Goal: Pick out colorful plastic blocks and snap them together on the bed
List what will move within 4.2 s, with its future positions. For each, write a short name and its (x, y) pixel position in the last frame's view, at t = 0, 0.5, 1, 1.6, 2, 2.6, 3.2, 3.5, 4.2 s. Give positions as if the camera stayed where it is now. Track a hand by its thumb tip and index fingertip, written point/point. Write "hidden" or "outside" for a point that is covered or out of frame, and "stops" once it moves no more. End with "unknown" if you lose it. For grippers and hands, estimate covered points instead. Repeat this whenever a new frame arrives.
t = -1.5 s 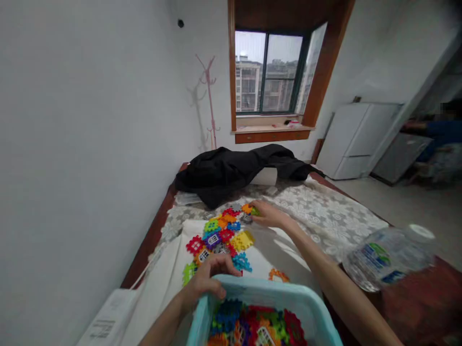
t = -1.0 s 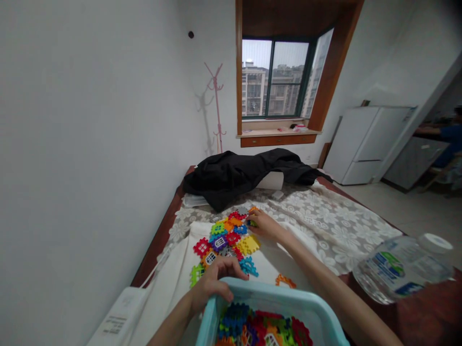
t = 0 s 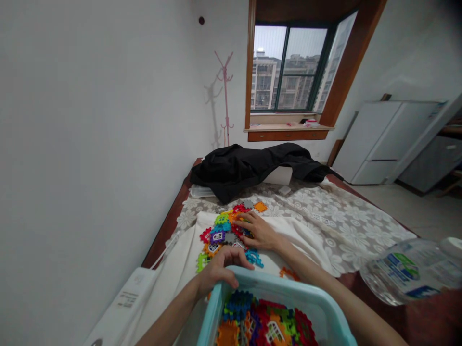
bunch of green, orange and blue blocks: (242, 228) (247, 232) (255, 221) (280, 306) (282, 329) stops
bunch of blocks with purple window: (219, 235) (219, 235) (220, 237) (231, 239) (226, 237) (218, 229) (251, 318) stops
bunch of teal, red and blue blocks: hidden hidden (244, 250) (244, 250) (244, 250) (236, 245) (232, 257) (236, 251) (246, 233)
left hand: (238, 288)/(247, 270) (240, 284)/(247, 268) (228, 235)/(228, 226) (236, 248)/(239, 234) (230, 237)/(234, 230) (216, 226)/(214, 218) (222, 229)/(229, 230) (221, 229)/(225, 224) (219, 226)/(225, 224)
right hand: (241, 240)/(232, 225) (244, 236)/(236, 229) (249, 222)/(245, 217) (280, 340)/(249, 345) outside/(242, 318) (228, 257)/(227, 227) (230, 272)/(221, 238) (232, 269)/(226, 246) (246, 243)/(247, 237)

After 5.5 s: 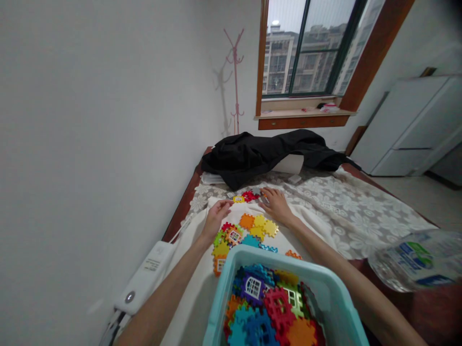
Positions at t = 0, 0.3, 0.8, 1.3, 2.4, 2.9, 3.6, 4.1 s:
left hand: (230, 205)/(232, 204) (245, 202)/(239, 191) (245, 198)/(246, 191) (244, 194)/(244, 187) (237, 194)/(243, 187) (237, 187)/(233, 182) (241, 189)/(237, 189) (239, 185)/(240, 186)
right hand: (260, 203)/(259, 191) (259, 204)/(256, 193) (261, 204)/(258, 191) (268, 200)/(266, 189) (261, 204)/(254, 194) (260, 204)/(254, 195) (261, 205)/(254, 191) (263, 208)/(252, 198)

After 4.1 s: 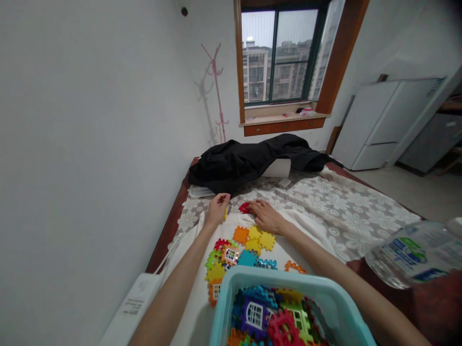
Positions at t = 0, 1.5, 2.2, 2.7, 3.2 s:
bunch of red, grey and orange blocks: (246, 207) (259, 205) (254, 237) (258, 241) (280, 251)
bunch of yellow window and grey blocks: (226, 210) (242, 229) (238, 238) (237, 231) (260, 250)
left hand: (229, 196)/(231, 197) (240, 242)/(245, 227) (235, 255)/(241, 238) (236, 244)/(240, 228) (267, 269)/(276, 253)
right hand: (257, 218)/(245, 208) (255, 212)/(256, 201) (258, 255)/(248, 234) (267, 256)/(254, 235) (263, 246)/(261, 239)

